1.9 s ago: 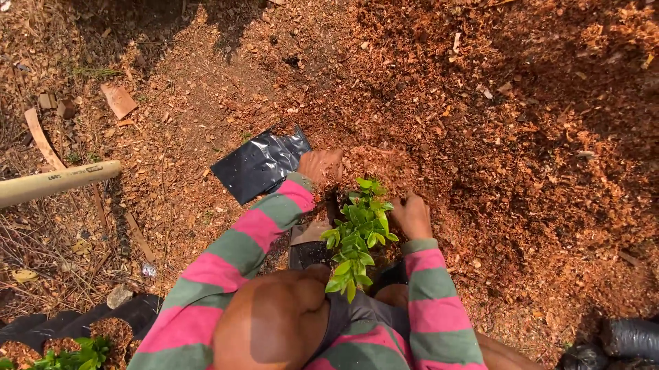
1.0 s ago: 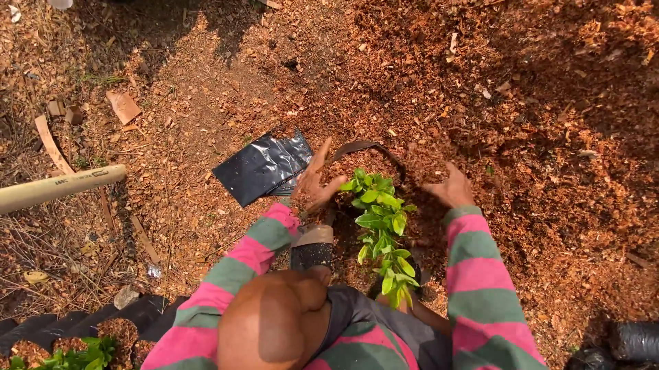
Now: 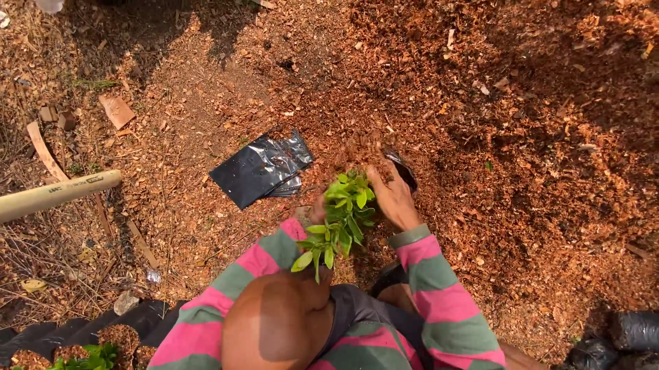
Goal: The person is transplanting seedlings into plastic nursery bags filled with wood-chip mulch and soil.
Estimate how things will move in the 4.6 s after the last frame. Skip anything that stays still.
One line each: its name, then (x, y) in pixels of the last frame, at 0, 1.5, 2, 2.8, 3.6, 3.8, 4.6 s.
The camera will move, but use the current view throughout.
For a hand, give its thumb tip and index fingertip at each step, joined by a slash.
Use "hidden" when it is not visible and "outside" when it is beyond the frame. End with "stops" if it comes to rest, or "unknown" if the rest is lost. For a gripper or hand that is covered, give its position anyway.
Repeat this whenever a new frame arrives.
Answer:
green seedling in black nursery bag: (355, 202) (370, 206) (369, 215) (357, 202) (363, 201) (363, 213) (364, 208)
left hand: (341, 201)/(345, 184) (338, 175)/(328, 155) (333, 164)/(344, 160) (326, 190)/(311, 196) (356, 168)/(357, 146) (353, 177)/(360, 152) (365, 156)/(370, 147)
right hand: (371, 175)/(381, 172) (409, 201)/(434, 183) (394, 199)/(391, 176) (418, 173)/(437, 140) (385, 188)/(388, 161) (389, 168)/(383, 162) (424, 195)/(426, 181)

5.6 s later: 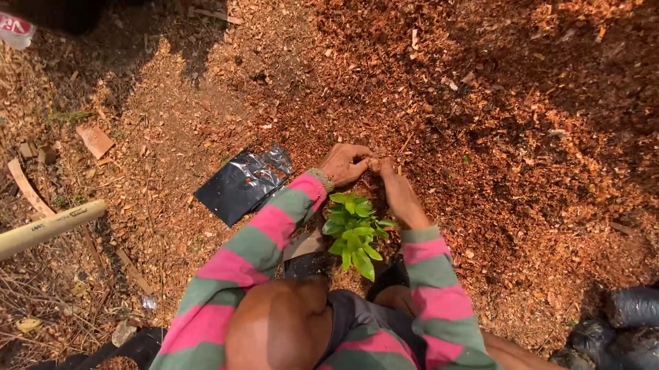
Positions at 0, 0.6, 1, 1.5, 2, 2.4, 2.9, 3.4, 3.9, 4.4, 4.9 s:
green seedling in black nursery bag: (356, 214) (356, 209) (359, 217) (350, 220) (360, 201) (366, 205) (364, 205) (361, 203) (361, 209) (363, 193) (362, 203)
left hand: (371, 160)/(373, 153) (346, 174)/(335, 164) (376, 166)/(378, 166) (365, 165)/(360, 153) (341, 170)/(324, 168) (368, 158)/(369, 154) (370, 152)/(366, 144) (367, 167)/(368, 150) (381, 160)/(382, 158) (356, 170)/(344, 156) (369, 163)/(374, 160)
right hand: (399, 180)/(397, 189) (435, 197)/(406, 184) (397, 169)/(382, 172) (409, 188)/(400, 181) (431, 188)/(401, 173) (388, 164)/(374, 166) (392, 175)/(384, 171) (413, 192)/(380, 187) (397, 164)/(376, 161) (429, 181)/(401, 175) (391, 171)/(365, 185)

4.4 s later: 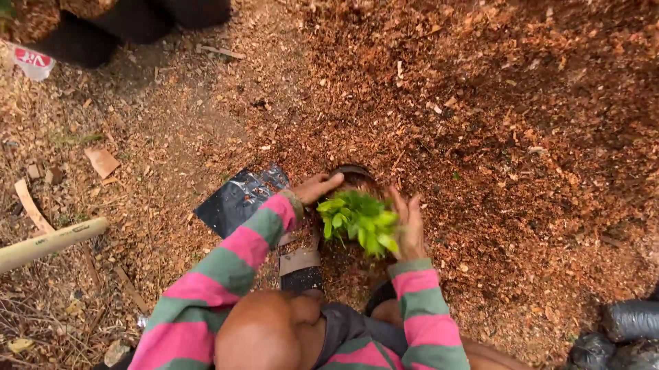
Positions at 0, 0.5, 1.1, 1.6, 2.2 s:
green seedling in black nursery bag: (356, 211) (355, 220) (349, 222) (359, 221) (362, 229)
handful of wood-chip mulch: hidden hidden (485, 174) (423, 186) (364, 205)
left hand: (349, 188)/(338, 176) (361, 182)/(366, 179) (339, 209)/(302, 179) (353, 216)/(305, 188) (337, 223)/(349, 199)
right hand: (418, 195)/(392, 192) (381, 188)/(358, 203) (450, 185)/(484, 167) (426, 213)/(430, 179) (374, 221)/(380, 190)

